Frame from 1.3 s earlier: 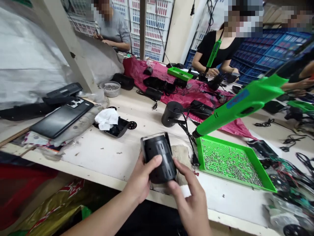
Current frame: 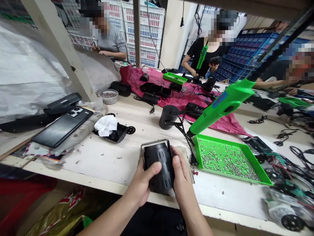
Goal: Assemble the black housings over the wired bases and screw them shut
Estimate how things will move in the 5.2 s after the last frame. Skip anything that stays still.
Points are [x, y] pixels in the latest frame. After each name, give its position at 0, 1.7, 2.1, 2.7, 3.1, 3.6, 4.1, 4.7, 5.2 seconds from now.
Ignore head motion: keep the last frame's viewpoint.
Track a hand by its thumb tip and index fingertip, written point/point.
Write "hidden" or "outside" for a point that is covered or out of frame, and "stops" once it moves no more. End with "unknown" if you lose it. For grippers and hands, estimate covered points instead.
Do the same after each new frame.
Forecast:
black cylindrical housing with bracket and cord: [158, 167] [179, 176] [182, 187] [177, 179] [184, 185] [179, 177] [176, 177] [154, 157] [157, 160]
left hand: [160, 158]/[158, 151] [181, 208]/[170, 156] [180, 219]/[175, 164] [181, 203]/[175, 166] [184, 210]/[179, 169] [182, 202]/[175, 163] [183, 197]/[174, 163] [144, 151]/[160, 157] [150, 154]/[159, 156]
right hand: [174, 158]/[172, 149] [202, 174]/[195, 152] [199, 169]/[183, 159] [186, 166]/[174, 156] [181, 167]/[181, 165] [195, 149]/[172, 153] [178, 144]/[170, 157] [206, 149]/[198, 143] [205, 150]/[203, 138]

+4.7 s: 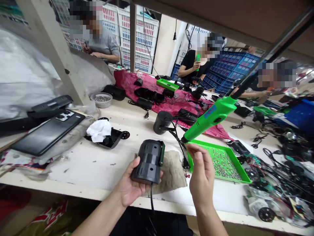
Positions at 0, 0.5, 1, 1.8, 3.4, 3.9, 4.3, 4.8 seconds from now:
black cylindrical housing with bracket and cord: [149, 162] [152, 165] [158, 167] [160, 171] [156, 169] [156, 171] [156, 169] [154, 168]
green electric screwdriver: [210, 119] [210, 119] [211, 127] [259, 165] hidden [235, 209] [234, 167] [172, 132]
left hand: [140, 156]/[155, 162] [146, 159]/[153, 161] [159, 166]/[157, 158] [165, 169]/[159, 159] [160, 168]/[158, 159] [161, 171]/[156, 160] [157, 168]/[157, 159] [155, 166]/[154, 155]
right hand: [197, 153]/[191, 147] [196, 153]/[195, 142] [221, 128]/[201, 121] outside/[244, 145] unknown

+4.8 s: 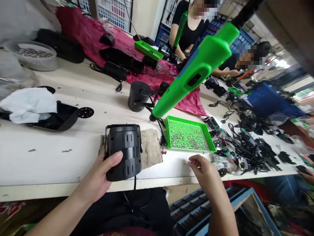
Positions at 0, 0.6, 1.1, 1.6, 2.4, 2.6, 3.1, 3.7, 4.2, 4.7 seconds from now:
black cylindrical housing with bracket and cord: [124, 151] [122, 150] [126, 155] [126, 156] [9, 204] outside [68, 159] [72, 153] [116, 150] [127, 152]
green electric screwdriver: [194, 73] [194, 73] [194, 73] [194, 73] [194, 73] [194, 73] [194, 73] [194, 73] [194, 88] [193, 98]
small metal screw: [188, 163] [184, 162] [132, 148] hidden hidden hidden [81, 152] hidden hidden hidden
left hand: [122, 150]/[126, 137] [121, 145]/[125, 135] [137, 159]/[132, 138] [134, 165]/[128, 136] outside/[55, 161] outside/[30, 172] [52, 154]/[77, 140] [76, 141]/[87, 135] [113, 146]/[117, 134] [126, 147]/[124, 136]
right hand: [188, 161]/[189, 161] [184, 163]/[187, 164] [137, 150]/[134, 153] [131, 141]/[134, 138] [85, 140]/[85, 142] [61, 149]/[61, 155] [91, 153]/[85, 149] [81, 189]/[63, 177] [212, 94]/[172, 87] [206, 107]/[175, 104]

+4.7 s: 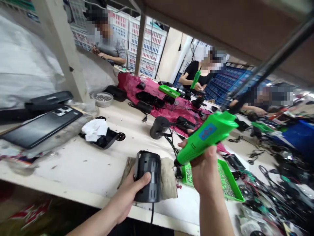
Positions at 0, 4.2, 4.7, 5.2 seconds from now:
black cylindrical housing with bracket and cord: [159, 128] [141, 108] [172, 183] [152, 213]
green electric screwdriver: [206, 138] hidden [226, 146] [226, 146]
left hand: [150, 171]/[146, 161] [145, 119]/[137, 107] unknown

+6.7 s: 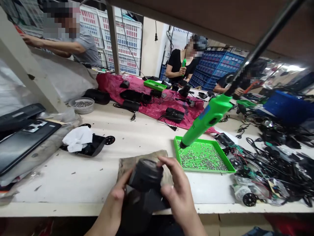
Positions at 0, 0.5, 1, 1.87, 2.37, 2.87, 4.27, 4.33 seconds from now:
black cylindrical housing with bracket and cord: [143, 193] hidden hidden [142, 177] [145, 175] [147, 175] [149, 165] [149, 165]
green electric screwdriver: [206, 121] [206, 121] [173, 121] [225, 145] [205, 155] [206, 179] [196, 139] [194, 136]
right hand: [163, 191]/[159, 160] [171, 119]/[175, 110] [180, 117]/[168, 116] [263, 159]/[196, 137] [220, 167]/[182, 144] [218, 174]/[191, 151] [197, 147]/[165, 134] [196, 141]/[165, 130]

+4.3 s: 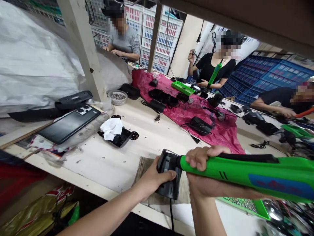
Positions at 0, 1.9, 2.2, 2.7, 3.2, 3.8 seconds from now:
black cylindrical housing with bracket and cord: [169, 174] [166, 168] [166, 169] [169, 170] [168, 168] [168, 172]
green electric screwdriver: [245, 173] [251, 202] [242, 203] [228, 207] [211, 211] [221, 224]
left hand: [175, 173]/[170, 161] [169, 163]/[161, 153] [172, 165]/[163, 155] [175, 169]/[163, 153] [174, 168]/[164, 153] [175, 174]/[166, 155]
right hand: [265, 191]/[210, 154] [255, 191]/[229, 200] outside/[227, 188] unknown

